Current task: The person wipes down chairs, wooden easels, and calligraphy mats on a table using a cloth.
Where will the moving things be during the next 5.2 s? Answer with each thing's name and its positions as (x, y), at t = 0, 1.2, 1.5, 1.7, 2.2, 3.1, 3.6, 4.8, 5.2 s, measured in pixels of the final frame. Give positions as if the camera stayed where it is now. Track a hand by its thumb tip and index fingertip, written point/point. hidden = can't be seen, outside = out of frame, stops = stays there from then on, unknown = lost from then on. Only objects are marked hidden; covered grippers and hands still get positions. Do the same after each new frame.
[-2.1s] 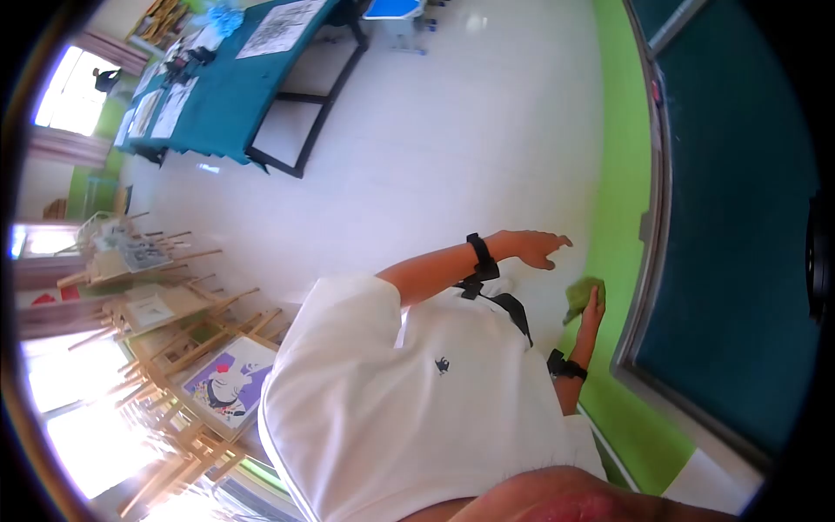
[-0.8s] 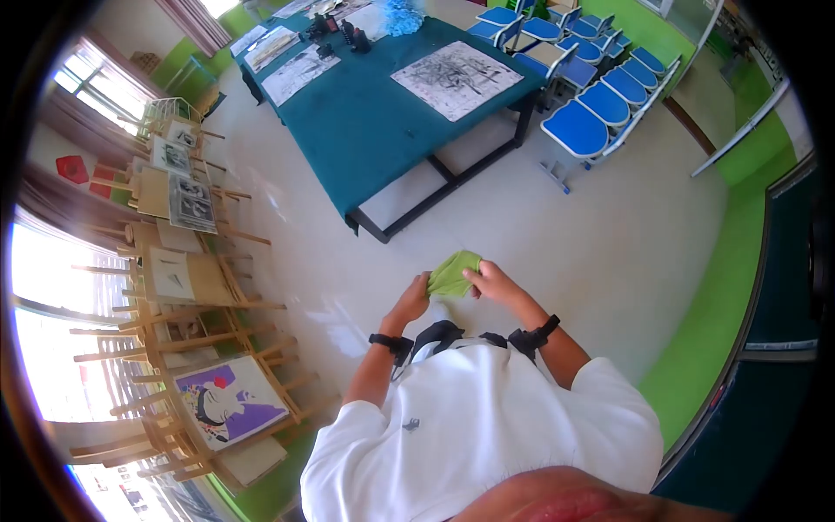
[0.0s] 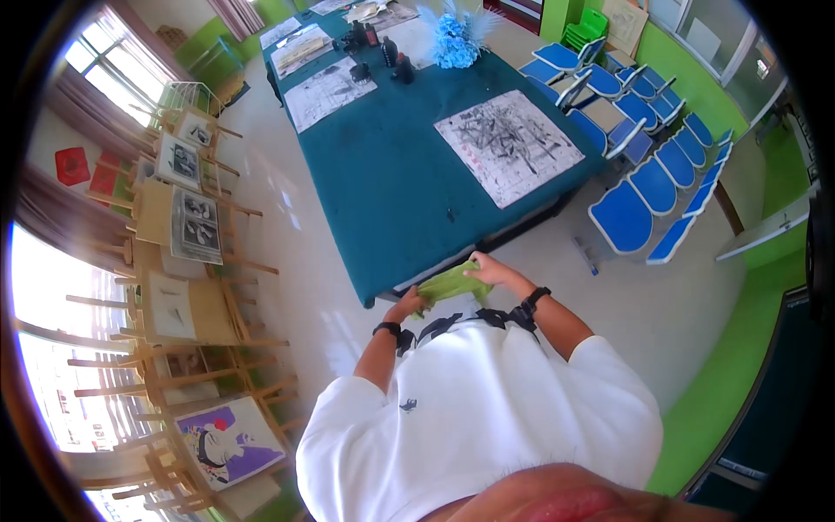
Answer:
green cloth: (451, 283) (397, 241) (387, 245) (368, 264) (383, 242) (582, 282) (668, 260) (706, 204) (719, 184)
left hand: (428, 299)/(424, 294) (412, 253)/(407, 240) (390, 257)/(386, 246) (364, 275)/(360, 268) (392, 260)/(396, 246) (578, 274)/(572, 275) (667, 260)/(664, 252) (706, 206)/(702, 199) (714, 187)/(711, 180)
right hand: (463, 272)/(467, 261) (419, 233)/(417, 229) (411, 248)/(410, 241) (394, 272)/(389, 266) (411, 279)/(417, 265) (583, 297)/(582, 291) (663, 284)/(660, 284) (711, 209)/(708, 204) (731, 192)/(727, 187)

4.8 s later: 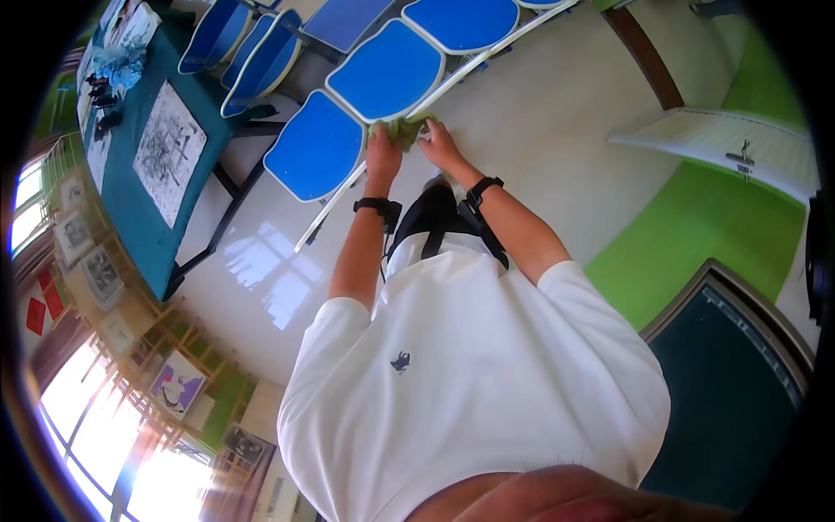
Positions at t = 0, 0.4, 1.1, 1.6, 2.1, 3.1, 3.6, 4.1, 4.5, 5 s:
green cloth: (402, 132) (484, 64) (542, 20) (605, 1) outside outside outside outside (595, 4) (458, 69)
white-framed door with metal handle: (731, 144) (731, 144) (786, 141) hidden hidden hidden hidden (682, 13) stops
left hand: (397, 139)/(385, 126) (474, 71)/(466, 56) (544, 13)/(523, 5) outside outside outside outside outside (598, 8)/outside (484, 77)/(464, 64)
right hand: (417, 138)/(421, 123) (519, 82)/(511, 70) (773, 180)/(777, 189) (778, 167)/(778, 181) (742, 69)/(741, 72) unknown

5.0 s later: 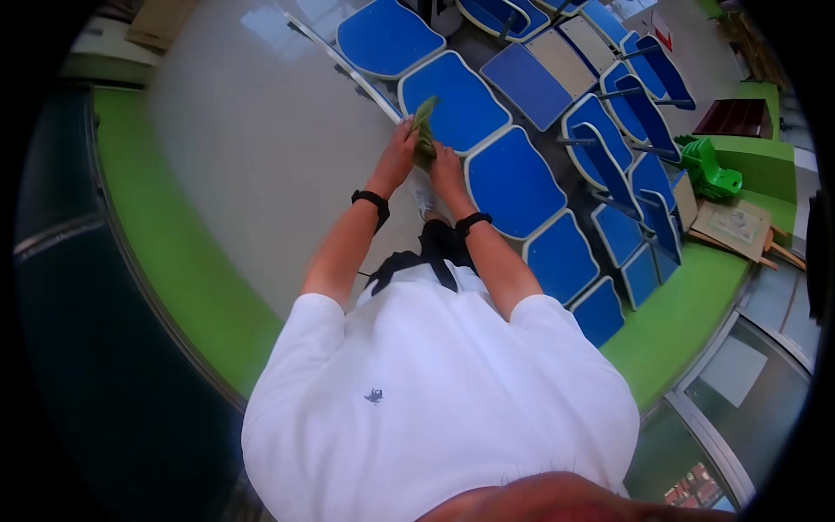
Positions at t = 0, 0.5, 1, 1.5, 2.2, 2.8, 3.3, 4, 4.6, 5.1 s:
green cloth: (423, 130) (422, 132) (345, 60) (301, 22) (308, 31) outside outside outside outside outside
left hand: (413, 153)/(425, 133) (404, 139)/(415, 129) (330, 65)/(332, 58) (284, 17)/(290, 3) (301, 17)/(309, 20) outside outside outside unknown
right hand: (437, 162)/(433, 144) (433, 147)/(423, 134) (361, 69)/(363, 61) (316, 28)/(317, 27) (321, 38)/(325, 39) outside outside outside outside outside

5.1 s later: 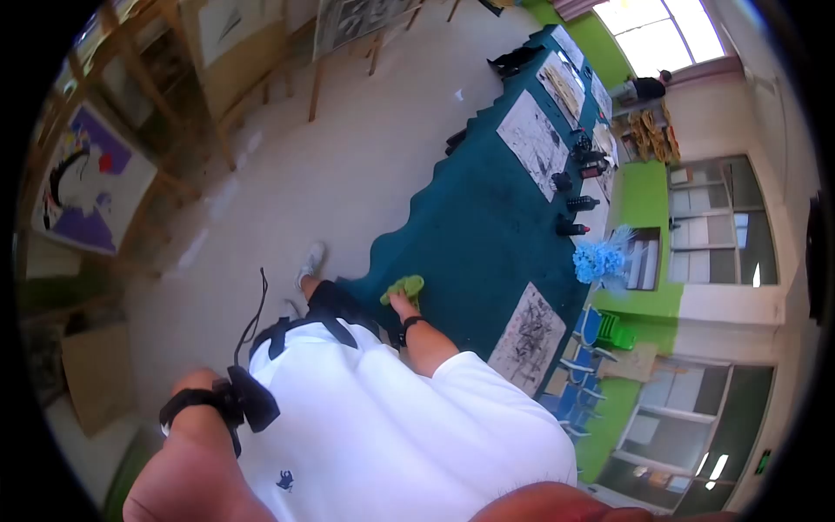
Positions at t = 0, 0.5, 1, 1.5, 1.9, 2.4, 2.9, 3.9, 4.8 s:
green cloth: (404, 288) (380, 194) (402, 5) outside outside outside outside outside outside
left hand: outside (386, 87)/(371, 76) (384, 34)/(402, 24) (375, 13)/(391, 9) outside outside outside outside outside
right hand: (383, 292)/(400, 281) (397, 194)/(389, 193) (402, 5)/outside outside outside outside outside outside outside

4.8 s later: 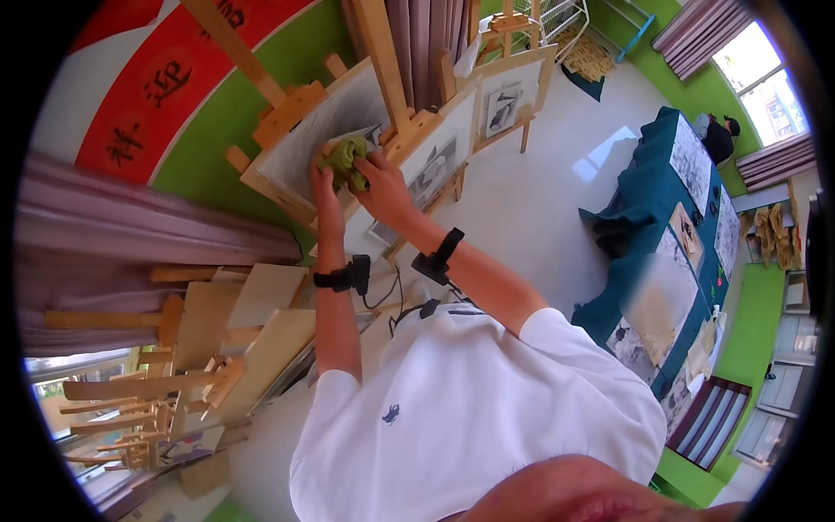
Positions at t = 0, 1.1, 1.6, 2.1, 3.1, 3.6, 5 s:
green cloth: (347, 162) (464, 193) (652, 280) (662, 300) (670, 263) (666, 261) (672, 231)
left hand: (330, 168)/(326, 148) (457, 203)/(442, 187) (644, 269)/(652, 265) (647, 301)/(662, 299) (666, 256)/(672, 259) (667, 255)/(669, 253) (672, 221)/(677, 228)
right hand: (355, 184)/(353, 159) (474, 228)/(473, 203) (645, 299)/(658, 290) (659, 305)/(676, 306) (653, 284)/(655, 284) (650, 288)/(650, 287) (670, 236)/(669, 241)

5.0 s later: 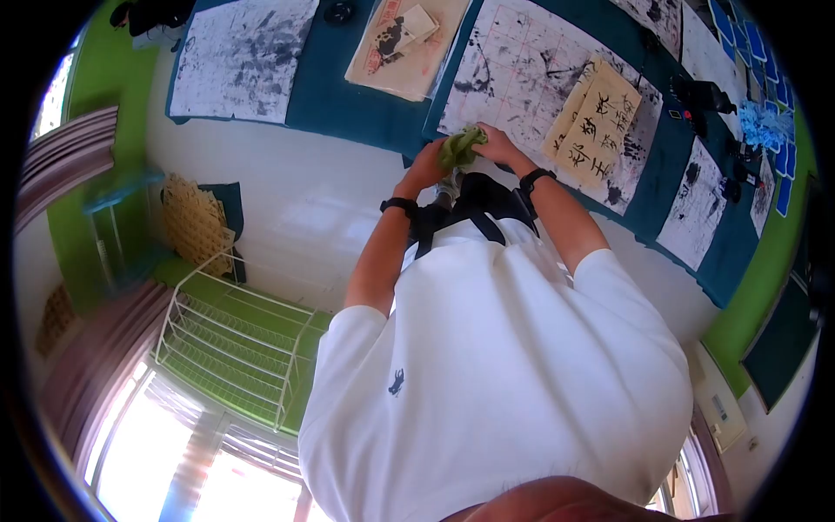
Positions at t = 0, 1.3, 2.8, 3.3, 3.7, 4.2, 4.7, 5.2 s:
green cloth: (461, 147) (514, 164) (362, 141) (296, 145) (302, 118) (314, 86) (313, 110) (310, 86)
left hand: (453, 170)/(453, 143) (461, 146)/(452, 126) (357, 174)/(353, 139) (305, 162)/(304, 156) (309, 128)/(306, 119) (310, 99)/(306, 82) (307, 119)/(310, 104) (305, 98)/(303, 83)
right hand: (471, 150)/(468, 131) (520, 172)/(518, 154) (360, 135)/(370, 137) (294, 139)/(287, 132) (317, 114)/(318, 108) (344, 117)/(345, 109) (332, 108)/(328, 98) (365, 111)/(361, 98)

